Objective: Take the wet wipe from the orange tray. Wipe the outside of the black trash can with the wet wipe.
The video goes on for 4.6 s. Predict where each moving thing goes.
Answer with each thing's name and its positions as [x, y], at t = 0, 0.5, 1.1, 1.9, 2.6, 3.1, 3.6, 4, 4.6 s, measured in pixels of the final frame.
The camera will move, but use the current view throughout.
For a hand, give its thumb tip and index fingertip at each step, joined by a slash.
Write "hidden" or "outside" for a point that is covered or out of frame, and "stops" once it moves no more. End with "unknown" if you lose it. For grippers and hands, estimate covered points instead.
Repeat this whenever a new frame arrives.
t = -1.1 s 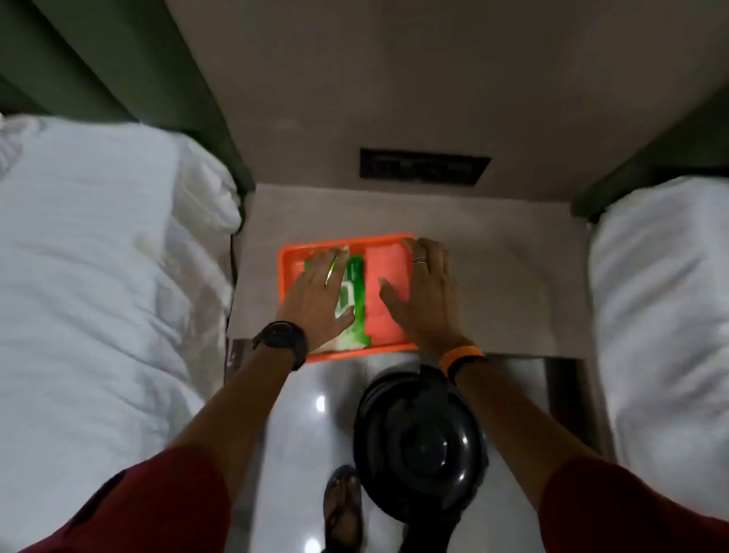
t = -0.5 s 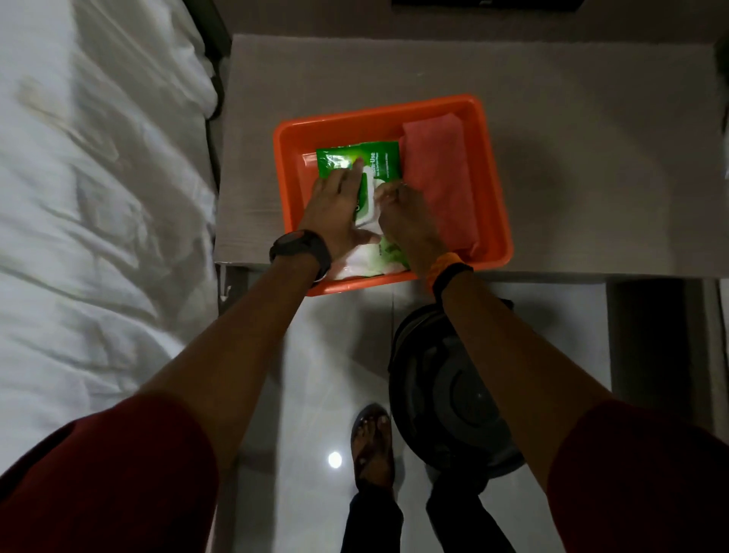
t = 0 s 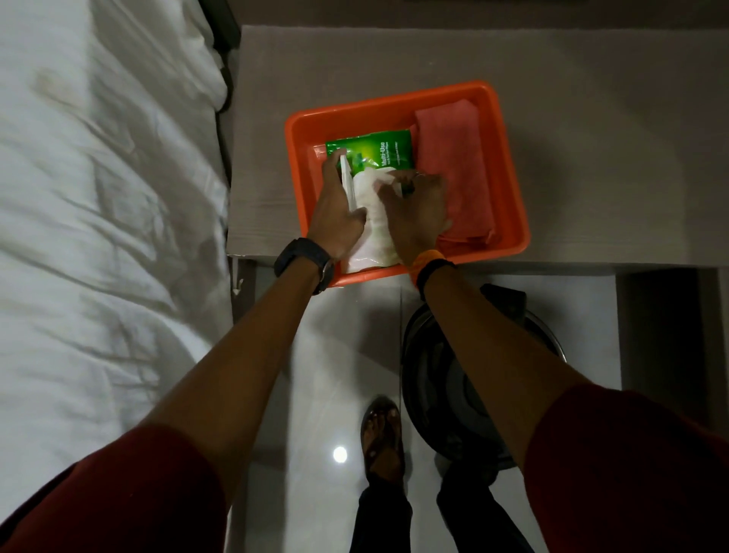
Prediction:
white wet wipe: [375, 196] [465, 214] [583, 355] [609, 377] [589, 386] [500, 411] [489, 398] [500, 413] [526, 367]
black pedal trash can: [473, 382] [473, 382] [473, 382] [473, 382] [452, 387] [469, 397] [465, 395] [454, 425] [439, 395]
left hand: [361, 218]/[339, 153] [389, 236]/[384, 214] [578, 328]/[573, 329] [598, 362]/[596, 353] [540, 451]/[549, 414] [459, 447]/[472, 409] [459, 446]/[466, 407] [468, 425]/[471, 387] [471, 328]/[465, 315]
right hand: [389, 182]/[396, 183] [483, 229]/[472, 235] [614, 337]/[597, 338] [636, 370]/[623, 350] [597, 407]/[590, 389] [473, 451]/[476, 405] [491, 422]/[489, 386] [510, 430]/[499, 402] [532, 377]/[520, 364]

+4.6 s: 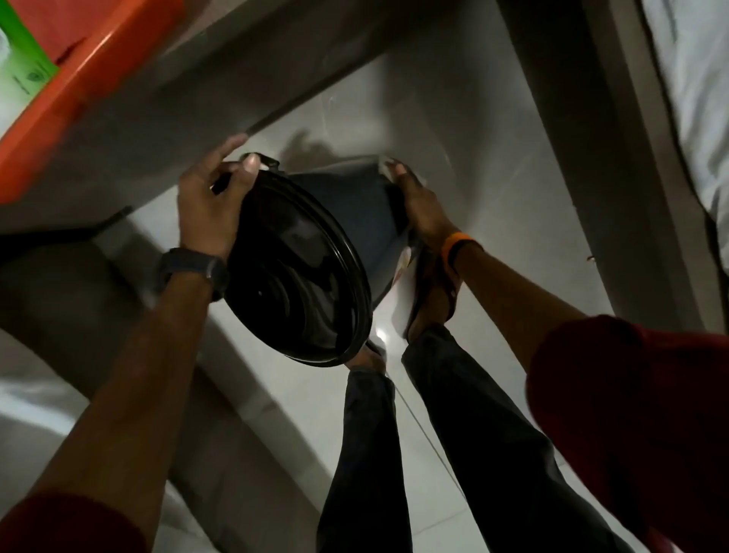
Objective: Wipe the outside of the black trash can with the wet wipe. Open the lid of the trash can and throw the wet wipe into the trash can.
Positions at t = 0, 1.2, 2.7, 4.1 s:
white wet wipe: [390, 169] [398, 199] [382, 196] [459, 326]
black pedal trash can: [319, 257] [344, 243] [333, 220] [329, 260]
left hand: [257, 158]/[253, 146] [264, 148]/[272, 189] [341, 151]/[314, 180] [323, 231]/[249, 146]
right hand: [395, 175]/[388, 169] [401, 228]/[399, 191] [389, 231]/[383, 199] [474, 314]/[460, 304]

